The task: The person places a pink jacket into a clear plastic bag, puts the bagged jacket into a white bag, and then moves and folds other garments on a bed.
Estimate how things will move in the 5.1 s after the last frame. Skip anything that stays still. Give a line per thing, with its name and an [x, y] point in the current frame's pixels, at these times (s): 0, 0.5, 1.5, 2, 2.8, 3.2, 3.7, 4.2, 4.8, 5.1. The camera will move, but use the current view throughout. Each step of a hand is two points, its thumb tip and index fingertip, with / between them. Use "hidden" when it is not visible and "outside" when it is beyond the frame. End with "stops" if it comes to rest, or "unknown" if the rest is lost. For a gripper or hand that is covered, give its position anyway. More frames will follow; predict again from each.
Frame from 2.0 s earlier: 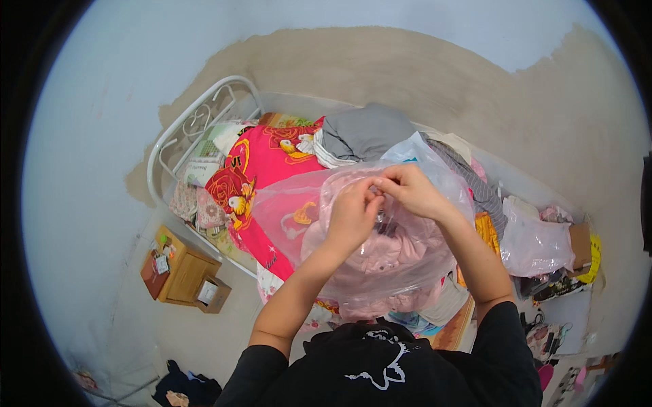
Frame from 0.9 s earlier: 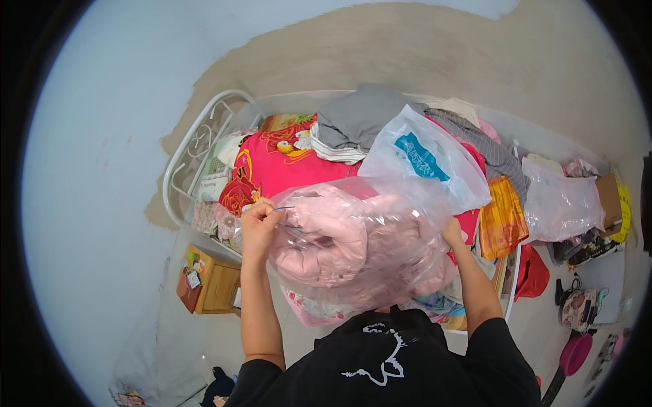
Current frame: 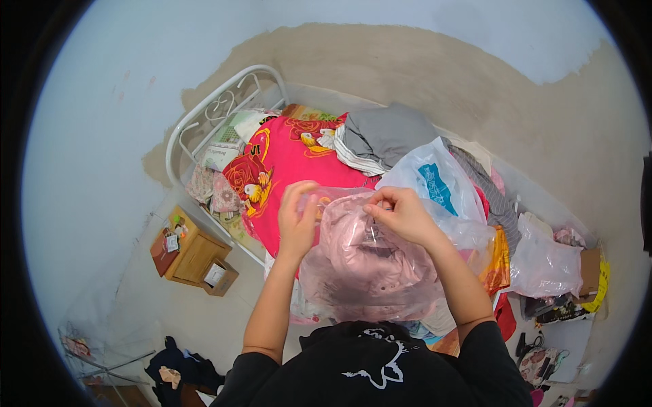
pink padded jacket: [372, 254] [372, 236] [356, 211] [353, 211] [346, 219] [351, 213] [357, 193] [354, 218] [349, 212] [349, 212]
clear plastic garment bag: [372, 244] [374, 228] [354, 184] [353, 187] [343, 206] [348, 199] [360, 181] [354, 211] [346, 212] [348, 207]
left hand: [319, 200]/[317, 192] [318, 257]/[308, 244] [320, 211]/[310, 195] [359, 222]/[365, 223] [356, 284]/[366, 290] [344, 258]/[355, 258] [334, 203]/[349, 194] [376, 274]/[385, 276] [324, 268]/[323, 269] [300, 238]/[290, 223]
right hand: [373, 209]/[376, 205] [379, 157]/[380, 153] [411, 247]/[413, 242] [399, 242]/[404, 240] [404, 255]/[407, 256] [404, 258]/[407, 256] [386, 256]/[389, 263] [401, 275]/[405, 274] [369, 245]/[371, 244] [322, 210]/[317, 207]

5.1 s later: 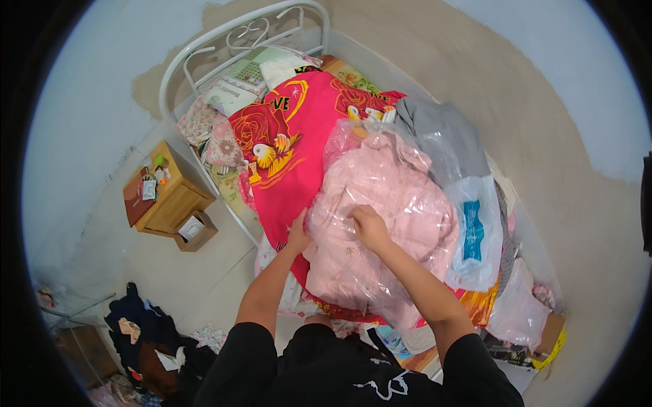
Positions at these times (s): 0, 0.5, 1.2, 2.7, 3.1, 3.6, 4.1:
pink padded jacket: [379, 219] [378, 224] [371, 228] [377, 236] stops
clear plastic garment bag: [377, 214] [371, 221] [369, 221] [384, 238] [379, 238] [386, 240] [377, 232]
left hand: [310, 231]/[303, 210] [297, 257]/[296, 256] [294, 280]/[296, 278] [287, 307]/[286, 307] [302, 305]/[301, 304] [337, 301]/[337, 291] [403, 291]/[403, 283]
right hand: [357, 220]/[353, 216] [361, 186]/[356, 182] [417, 283]/[438, 278] [445, 306]/[447, 305] [416, 318]/[421, 317] [426, 309]/[437, 298] [420, 292]/[421, 291]

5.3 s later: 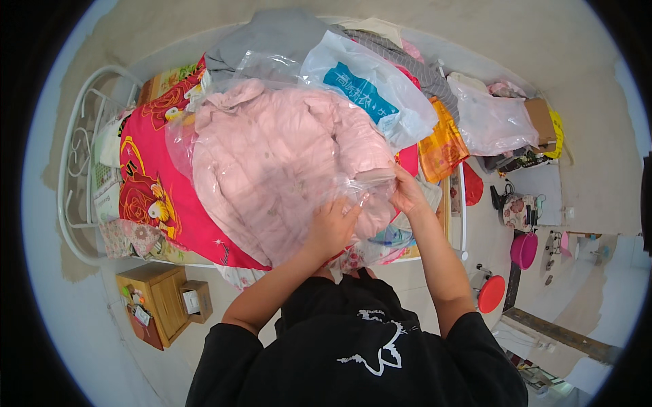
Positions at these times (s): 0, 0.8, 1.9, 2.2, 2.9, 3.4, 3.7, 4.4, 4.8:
clear plastic garment bag: [283, 161] [282, 156] [272, 156] [266, 159] stops
left hand: [349, 225]/[359, 202] [356, 185]/[364, 173] [359, 177]/[363, 163] [361, 173]/[356, 158] [357, 198]/[353, 196] [333, 196]/[329, 196] [332, 194]/[325, 194] [347, 187]/[352, 174] [338, 186]/[340, 174]
right hand: [392, 161]/[382, 160] [393, 166]/[381, 167] [381, 160]/[378, 170] [369, 181]/[375, 175] [368, 201]/[373, 200] [395, 181]/[399, 179] [394, 180]/[399, 179] [372, 187]/[376, 168] [371, 196]/[374, 170]

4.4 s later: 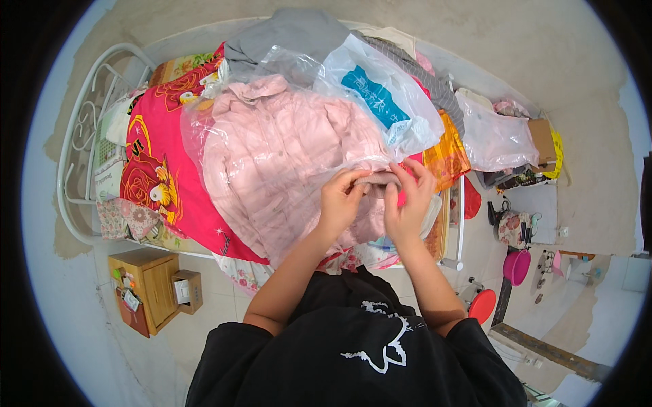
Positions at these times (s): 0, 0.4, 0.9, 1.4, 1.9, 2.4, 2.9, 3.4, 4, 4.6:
pink padded jacket: [292, 166] [290, 165] [276, 170] [285, 174] [284, 173] [279, 162] [284, 165] [273, 167] stops
clear plastic garment bag: [285, 148] [285, 148] [274, 160] [273, 148] [268, 145] [264, 129] stops
left hand: [361, 185]/[368, 173] [352, 183]/[355, 172] [328, 242]/[323, 231] [260, 234]/[256, 238] [253, 231]/[256, 229] [267, 179]/[277, 174] [303, 214]/[280, 190] [275, 186]/[271, 182] [257, 191]/[250, 168] [281, 187]/[269, 197]
right hand: [389, 186]/[394, 168] [384, 195]/[390, 170] [351, 186]/[343, 178] [356, 173]/[347, 168] [369, 177]/[363, 171] [303, 187]/[304, 181] [316, 163]/[311, 167] [297, 183]/[303, 168] [308, 197]/[301, 179] [298, 150]/[289, 155]

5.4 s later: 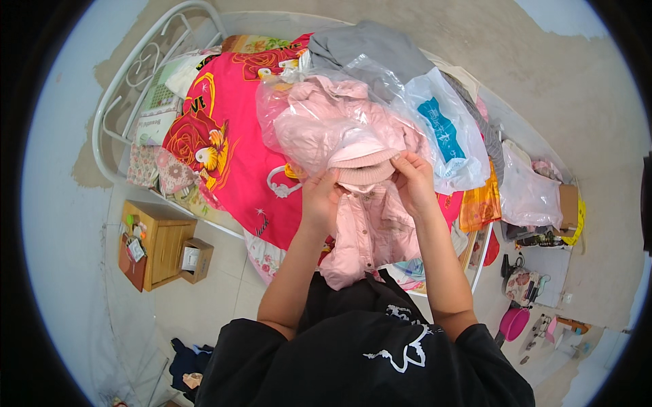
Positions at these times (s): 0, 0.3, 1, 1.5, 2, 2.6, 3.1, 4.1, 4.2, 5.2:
left hand: [335, 170]/[346, 160] [327, 163]/[340, 156] [341, 165]/[342, 157] [330, 160]/[335, 156] [335, 167]/[340, 161] [344, 170]/[346, 164] [355, 176]/[358, 171] [422, 189]/[408, 181] [423, 189]/[409, 180] [402, 187]/[403, 188]
right hand: [396, 159]/[388, 157] [379, 180]/[373, 170] [371, 161]/[366, 166] [375, 161]/[362, 165] [381, 167]/[375, 168] [409, 214]/[409, 201] [437, 189]/[437, 185] [438, 185]/[432, 190] [437, 185]/[430, 190] [428, 207]/[440, 202]

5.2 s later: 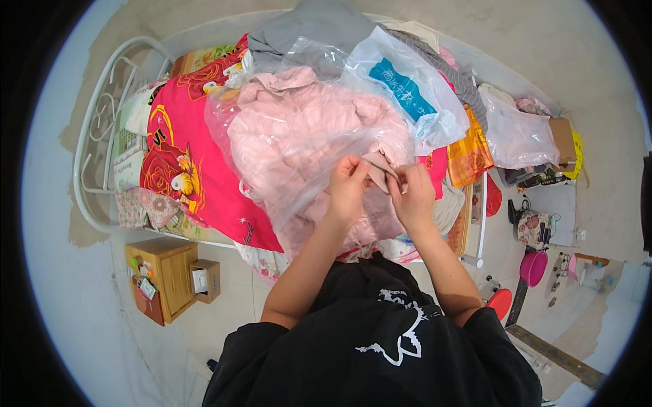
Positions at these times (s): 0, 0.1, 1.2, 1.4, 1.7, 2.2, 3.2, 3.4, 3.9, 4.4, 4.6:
left hand: [365, 162]/[366, 163] [368, 165]/[368, 166] [361, 152]/[365, 152] [362, 151]/[368, 151] [351, 146]/[361, 145] [355, 151]/[366, 150] [365, 141]/[384, 139] [357, 140]/[376, 138] [361, 152]/[374, 149] [334, 211]/[326, 205] [291, 210]/[283, 199]
right hand: [399, 176]/[409, 168] [396, 177]/[404, 174] [409, 162]/[397, 160] [407, 161]/[393, 159] [410, 157]/[390, 153] [417, 141]/[393, 142] [409, 135]/[388, 131] [406, 135]/[390, 129] [409, 148]/[397, 144] [390, 216]/[388, 206] [406, 172]/[413, 168]

